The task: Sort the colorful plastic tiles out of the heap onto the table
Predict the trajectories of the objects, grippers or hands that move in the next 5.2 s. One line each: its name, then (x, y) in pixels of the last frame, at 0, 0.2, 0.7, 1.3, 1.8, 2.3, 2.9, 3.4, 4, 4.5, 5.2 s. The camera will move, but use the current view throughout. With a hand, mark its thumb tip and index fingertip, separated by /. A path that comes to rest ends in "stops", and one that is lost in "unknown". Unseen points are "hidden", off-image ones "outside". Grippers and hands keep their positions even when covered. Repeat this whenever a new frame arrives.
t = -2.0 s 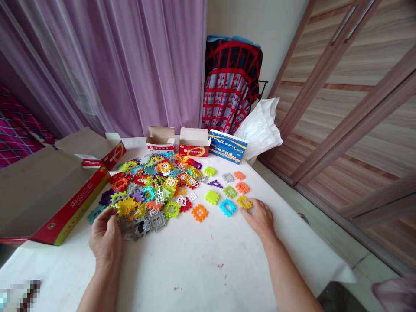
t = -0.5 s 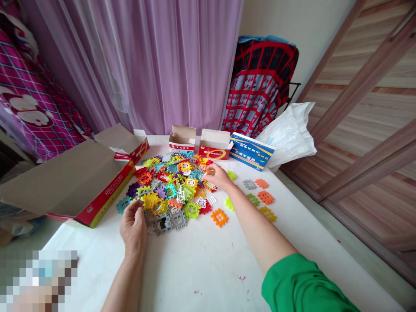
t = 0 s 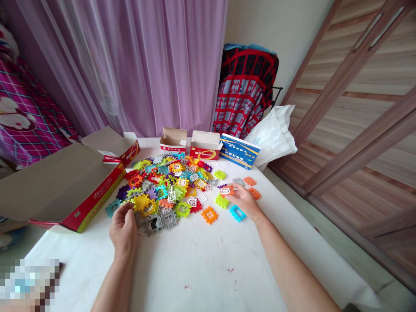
white lattice window insert: (226, 191) (227, 197) (196, 221) (194, 226) (197, 222) stops
coral orange frame tile: (227, 192) (229, 198) (200, 223) (195, 228) (196, 224) (217, 215) (267, 205) stops
left hand: (132, 209)/(131, 203) (135, 210)/(132, 203) (191, 218)/(189, 216) (193, 221)/(193, 221) (189, 220)/(186, 219) (192, 222)/(190, 221) (186, 219)/(182, 217) stops
right hand: (225, 196)/(227, 186) (228, 204)/(229, 193) (197, 233)/(202, 222) (195, 235)/(194, 219) (198, 230)/(198, 212) (217, 219)/(219, 204) (263, 207)/(271, 203) (268, 207)/(270, 204) (254, 214)/(254, 209) (238, 219)/(240, 206) (234, 217)/(238, 208)

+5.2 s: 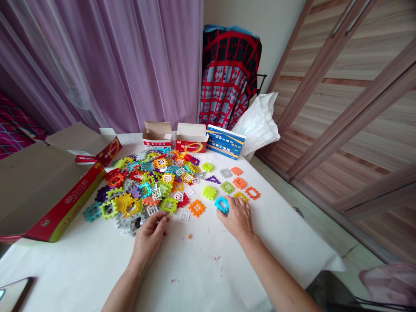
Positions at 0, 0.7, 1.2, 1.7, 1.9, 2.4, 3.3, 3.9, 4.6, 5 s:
lime green frame tile: (169, 205) (169, 205) (168, 205) (182, 215) (183, 214) (183, 214) (221, 204) (254, 180) (251, 179) (251, 179)
left hand: (169, 216)/(168, 214) (118, 210)/(119, 206) stops
right hand: (221, 208)/(224, 199) (195, 211)/(191, 208) (171, 212)/(172, 209) (190, 210)/(187, 211) (189, 214)/(188, 209) (186, 221)/(186, 213) (223, 209)/(225, 202) (252, 181)/(255, 179) (259, 182)/(256, 180) (222, 190)/(217, 189)

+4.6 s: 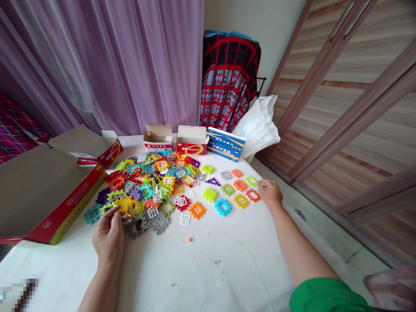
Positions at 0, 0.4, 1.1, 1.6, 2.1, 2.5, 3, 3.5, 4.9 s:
solid green square tile: hidden hidden hidden hidden (187, 217) (189, 221) (213, 186) (219, 163) (218, 164)
right hand: (260, 185)/(257, 183) (222, 192)/(218, 191) (164, 200)/(161, 188) (178, 189)/(177, 188) (192, 218)/(189, 209) (193, 228)/(190, 215) (213, 191)/(215, 185) (217, 165)/(220, 162) (192, 173)/(192, 170)

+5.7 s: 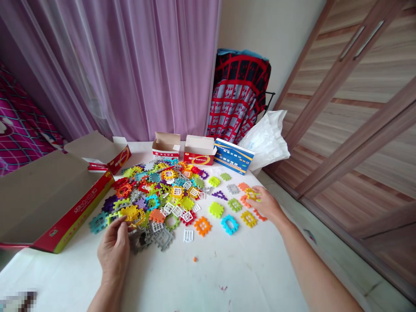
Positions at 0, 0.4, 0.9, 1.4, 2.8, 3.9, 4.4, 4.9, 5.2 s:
yellow frame tile: (252, 195) (269, 211) (242, 243) (241, 243) (210, 168) (211, 171) stops
left hand: (126, 222)/(125, 217) (130, 223)/(130, 217) (132, 224)/(133, 218) (132, 224)/(133, 218) (135, 224)/(132, 222) stops
right hand: (248, 200)/(250, 189) (266, 216)/(267, 204) (243, 251)/(242, 230) (241, 249)/(240, 233) (207, 172)/(211, 167) (212, 181)/(214, 177) (209, 178)/(211, 174) (201, 178)/(200, 172) (204, 176)/(202, 171)

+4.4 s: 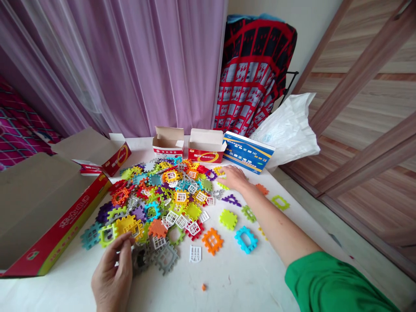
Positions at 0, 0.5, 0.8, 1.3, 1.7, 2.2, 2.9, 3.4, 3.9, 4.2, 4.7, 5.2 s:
purple frame tile: (211, 175) (209, 174) (211, 172) (231, 168) stops
solid green square tile: (207, 185) (207, 185) (207, 185) (207, 185) (207, 185) (207, 185) (207, 185) (207, 185) (207, 185) (207, 185) (207, 183) (214, 173)
right hand: (218, 180)/(220, 174) (209, 179)/(207, 172) (212, 176)/(209, 171) (235, 167)/(233, 163) (237, 168)/(235, 167) (236, 178)/(238, 175) (227, 183)/(229, 177) (224, 186)/(224, 178) (223, 187)/(225, 177) (222, 186)/(225, 176) (205, 192)/(201, 180) (211, 178)/(211, 169)

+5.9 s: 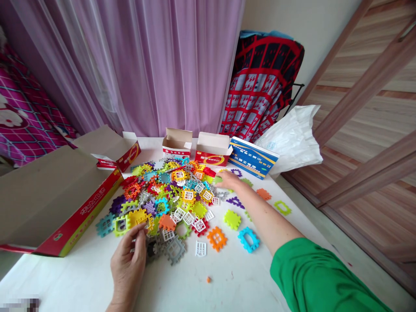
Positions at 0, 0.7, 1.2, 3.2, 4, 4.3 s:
light grey tile: (222, 194) (222, 194) (222, 194) (263, 195) (229, 245) (233, 259)
left hand: (144, 232)/(144, 227) (144, 232)/(144, 227) (144, 232)/(144, 227) (143, 232)/(144, 225) (166, 263)/(170, 257) (175, 269)/(172, 252)
right hand: (215, 185)/(215, 177) (227, 187)/(223, 179) (229, 190)/(225, 183) (256, 187)/(261, 188) (235, 247)/(233, 241) (246, 262)/(241, 257)

